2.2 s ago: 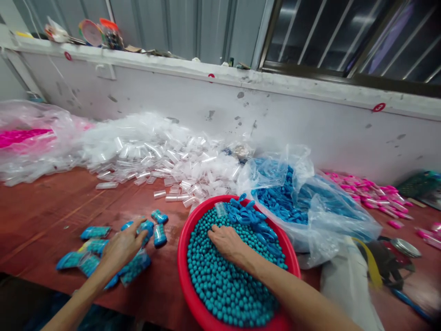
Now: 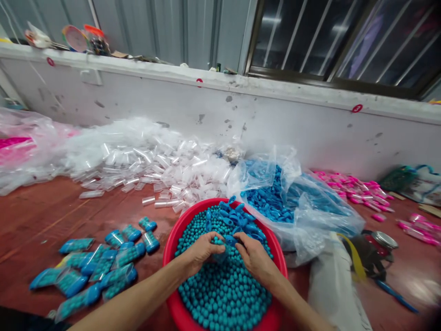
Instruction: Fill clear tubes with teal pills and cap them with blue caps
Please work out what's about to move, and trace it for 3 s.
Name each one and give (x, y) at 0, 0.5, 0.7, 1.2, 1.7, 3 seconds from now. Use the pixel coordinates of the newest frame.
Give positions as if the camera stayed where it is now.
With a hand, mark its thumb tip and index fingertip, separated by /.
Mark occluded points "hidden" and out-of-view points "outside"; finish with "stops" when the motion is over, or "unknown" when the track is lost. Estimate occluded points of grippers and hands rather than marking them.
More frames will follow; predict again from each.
clear plastic tube: (218, 252) (219, 251) (221, 252) (222, 254) (219, 252) (141, 232)
blue cap: (231, 241) (229, 241) (227, 241) (226, 246) (221, 245) (142, 223)
left hand: (228, 250)/(224, 243) (227, 243)/(224, 235) (228, 244)/(225, 233) (226, 249)/(228, 239) (223, 246)/(224, 241) (145, 234)/(149, 225)
right hand: (237, 245)/(230, 240) (233, 239)/(230, 239) (232, 239)/(232, 239) (227, 245)/(232, 251) (230, 244)/(233, 226) (223, 262)/(223, 236)

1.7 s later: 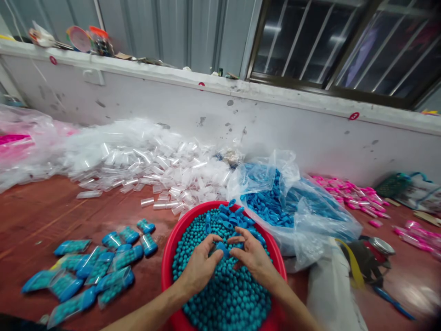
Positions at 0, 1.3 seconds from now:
clear plastic tube: (219, 257) (140, 235)
blue cap: (221, 249) (141, 226)
left hand: (223, 250)/(224, 244) (145, 237)/(148, 228)
right hand: (230, 248)/(233, 230) (223, 267)/(223, 239)

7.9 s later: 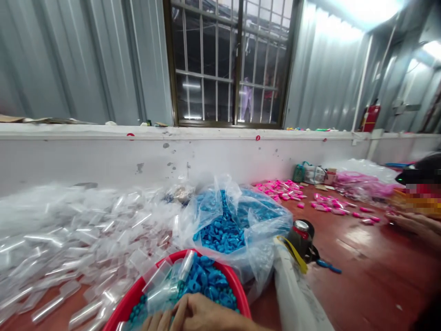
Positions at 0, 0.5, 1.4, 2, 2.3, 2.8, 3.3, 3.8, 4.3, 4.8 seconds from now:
blue cap: hidden hidden hidden hidden hidden (181, 323) outside outside outside outside
right hand: (175, 330)/outside (188, 303)/(180, 297) outside (184, 311)/(188, 304) outside/(189, 329) (181, 328)/outside outside (182, 330)/(177, 304) outside/(169, 321) outside/(159, 330)

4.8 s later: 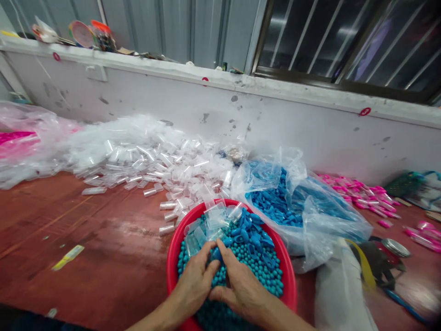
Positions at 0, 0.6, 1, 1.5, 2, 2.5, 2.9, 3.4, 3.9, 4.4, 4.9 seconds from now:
clear plastic tube: (216, 261) (123, 252) stops
blue cap: (216, 253) (137, 247) stops
clear plastic tube: hidden hidden (213, 248) (228, 260) (228, 253) (224, 257) (224, 257) (227, 257) (228, 257) (225, 255) (226, 253)
blue cap: hidden hidden hidden (254, 253) (244, 248) (233, 247) (231, 246) (234, 249) (232, 247) (229, 246) (228, 243)
left hand: (217, 259)/(222, 247) (199, 242)/(209, 240) (211, 257)/(213, 257) (239, 256)/(235, 257) (235, 248)/(233, 247) (233, 251)/(229, 252) (230, 252)/(227, 254) (234, 261)/(232, 240) (235, 257)/(230, 237) (230, 251)/(229, 239) (231, 251)/(229, 233)
right hand: (215, 289)/(218, 242) (232, 248)/(227, 246) (234, 242)/(231, 237) (260, 259)/(251, 255) (251, 261)/(243, 253) (239, 248)/(230, 244) (237, 252)/(229, 240) (238, 250)/(231, 259) (238, 246)/(230, 251) (238, 252)/(232, 240) (223, 281)/(226, 237)

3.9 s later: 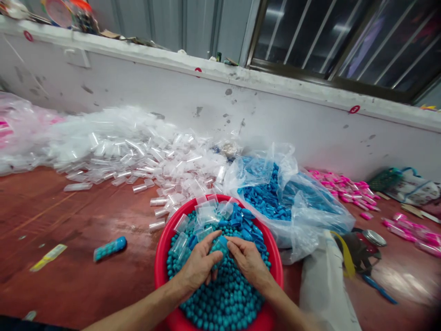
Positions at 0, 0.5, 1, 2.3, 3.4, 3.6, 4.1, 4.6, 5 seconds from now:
clear plastic tube: (218, 252) (215, 251) (215, 248) (122, 245) stops
blue cap: (222, 243) (219, 242) (218, 239) (130, 236) stops
clear plastic tube: hidden hidden hidden (181, 246) (201, 261) (205, 263) (197, 266) (217, 269) (227, 265)
left hand: (224, 252)/(220, 232) (219, 247)/(219, 235) (220, 247)/(219, 229) (176, 255)/(181, 255) unknown
right hand: (227, 242)/(219, 247) (227, 248)/(222, 236) (211, 277)/(215, 233) (195, 266)/(185, 254) (232, 249)/(226, 247) (223, 243)/(217, 246) (201, 249)/(196, 238) (234, 239)/(233, 238) (247, 237)/(240, 229)

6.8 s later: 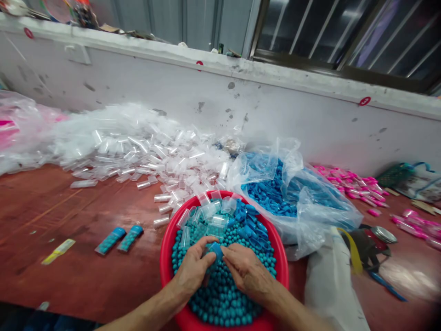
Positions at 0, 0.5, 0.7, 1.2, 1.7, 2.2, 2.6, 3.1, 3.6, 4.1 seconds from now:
clear plastic tube: (212, 258) (214, 250) (214, 253) (211, 257) (146, 233) stops
blue cap: (216, 250) (220, 246) (217, 245) (211, 251) (140, 237) stops
clear plastic tube: hidden hidden hidden hidden (198, 238) (214, 242) (216, 247) (218, 251) stops
blue cap: hidden hidden hidden hidden hidden hidden hidden (237, 243) (236, 238) (229, 239)
left hand: (220, 253)/(219, 242) (219, 254)/(219, 240) (219, 255)/(220, 236) (211, 256)/(216, 247) (190, 253)/(202, 245) (213, 249)/(217, 245) (223, 254)/(224, 248) (226, 247)/(221, 244) (230, 255)/(224, 249) (228, 247)/(225, 244)
right hand: (225, 259)/(221, 268) (220, 258)/(218, 233) (208, 286)/(214, 234) (210, 292)/(215, 240) (232, 250)/(226, 244) (248, 251)/(242, 243) (239, 255)/(235, 252) (250, 249)/(243, 250) (231, 242)/(225, 227) (234, 237)/(222, 231)

